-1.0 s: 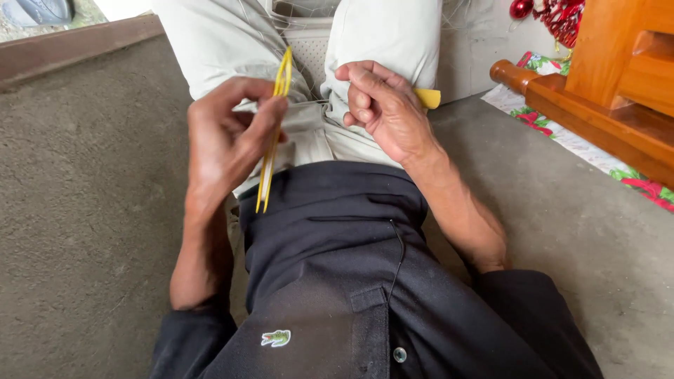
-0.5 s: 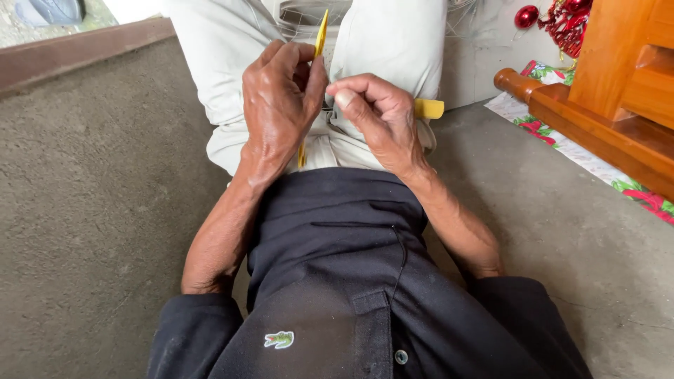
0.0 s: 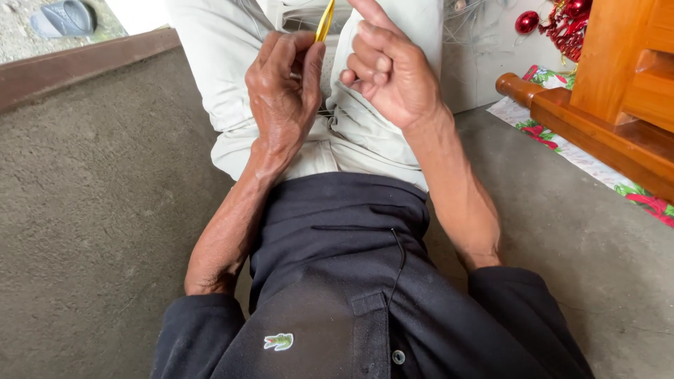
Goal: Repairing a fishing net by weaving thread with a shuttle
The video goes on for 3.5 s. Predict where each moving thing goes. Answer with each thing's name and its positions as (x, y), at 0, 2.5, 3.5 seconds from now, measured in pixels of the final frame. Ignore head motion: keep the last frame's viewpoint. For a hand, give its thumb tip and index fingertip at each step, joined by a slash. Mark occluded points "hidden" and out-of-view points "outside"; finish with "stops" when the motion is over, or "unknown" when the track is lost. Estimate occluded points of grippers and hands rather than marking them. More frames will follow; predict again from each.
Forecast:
yellow netting shuttle: (320, 36) hidden (385, 125)
clear nylon fishing net: (307, 23) (321, 83) (302, 72)
left hand: (320, 46)/(318, 45) (310, 31)/(292, 17) (362, 141)/(362, 98)
right hand: (368, 31)/outside (357, 60)/(342, 51) (342, 59)/(339, 65)

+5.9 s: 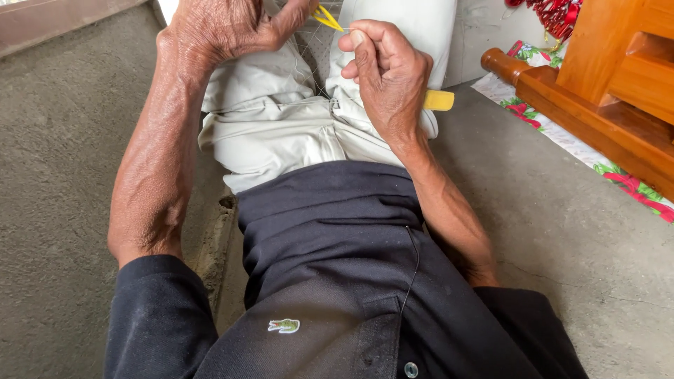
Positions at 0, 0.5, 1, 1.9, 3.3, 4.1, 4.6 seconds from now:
yellow netting shuttle: hidden (344, 23) (370, 34) (465, 213) (297, 87) (299, 101) (337, 98)
clear nylon fishing net: (318, 51) (325, 53) (318, 47) (306, 34) (337, 28) (320, 18) outside
right hand: (352, 38)/(351, 28) (352, 45)/(353, 23) (357, 38)/(357, 35) (368, 52)/(362, 35) (389, 37)/(379, 44) (391, 48)/(386, 52) (409, 28)/(404, 28)

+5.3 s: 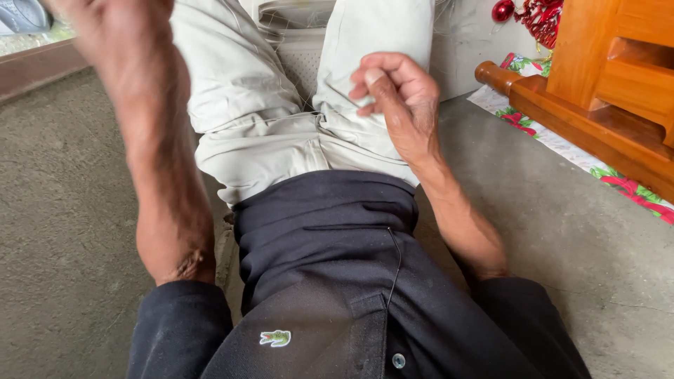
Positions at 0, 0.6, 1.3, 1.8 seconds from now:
yellow netting shuttle: (275, 138) (229, 162) (257, 183) (315, 108)
right hand: (364, 83)/(358, 67) (359, 103)/(343, 97) (371, 71)/(361, 72) (366, 59)/(350, 59)

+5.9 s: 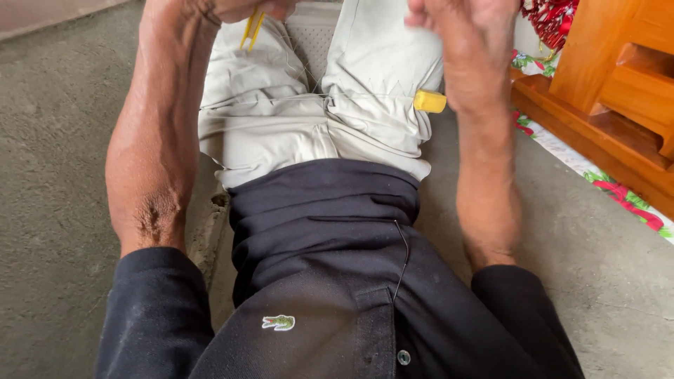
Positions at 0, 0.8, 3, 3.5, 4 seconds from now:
yellow netting shuttle: (254, 23) (271, 27) hidden hidden hidden
clear nylon fishing net: hidden (313, 42) (325, 60) (327, 60) (316, 65)
left hand: (345, 8)/(327, 33) outside/(308, 22) unknown

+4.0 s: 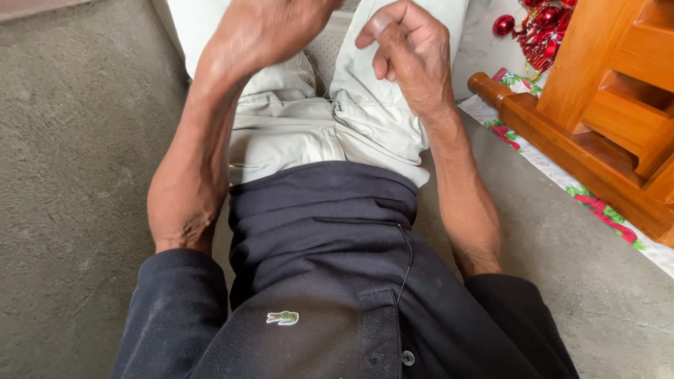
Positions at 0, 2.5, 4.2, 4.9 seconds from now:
yellow netting shuttle: hidden hidden outside (396, 22)
clear nylon fishing net: (324, 58) (328, 12) (355, 27) (352, 12)
left hand: outside/(327, 7) outside outside (398, 37)/(400, 29)
right hand: (376, 26)/(370, 33) (433, 37)/(415, 22) (500, 47)/(478, 20) (490, 43)/(471, 19)

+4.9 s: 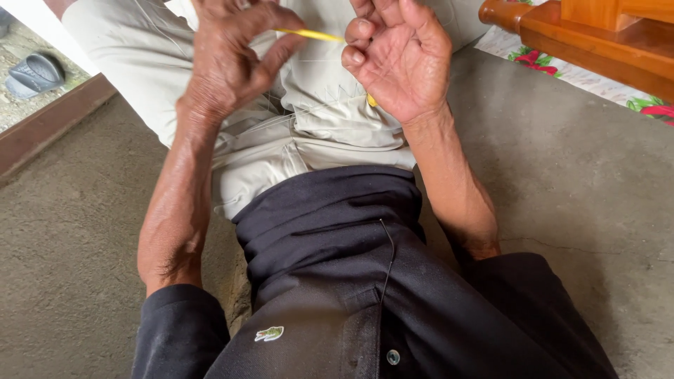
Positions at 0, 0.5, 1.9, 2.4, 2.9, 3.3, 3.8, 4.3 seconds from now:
yellow netting shuttle: (300, 33) (297, 92) (162, 278) (183, 311) (172, 324) (104, 357) (196, 70) (221, 52)
clear nylon fishing net: (260, 42) (256, 32) (256, 32) (256, 32) (256, 32) (256, 32) (270, 69) (275, 58)
left hand: (312, 45)/(306, 38) (288, 108)/(289, 102) (202, 271)/(223, 268) (218, 315)/(247, 315) (220, 334)/(247, 318) (189, 330)/(210, 310) (246, 37)/(242, 44) (255, 25)/(254, 26)
right hand: (410, 3)/outside (406, 4)/outside (295, 69)/(301, 3) (290, 72)/(288, 7) (298, 69)/(300, 16) (284, 116)/(275, 98) (319, 4)/(313, 18) (324, 7)/(313, 18)

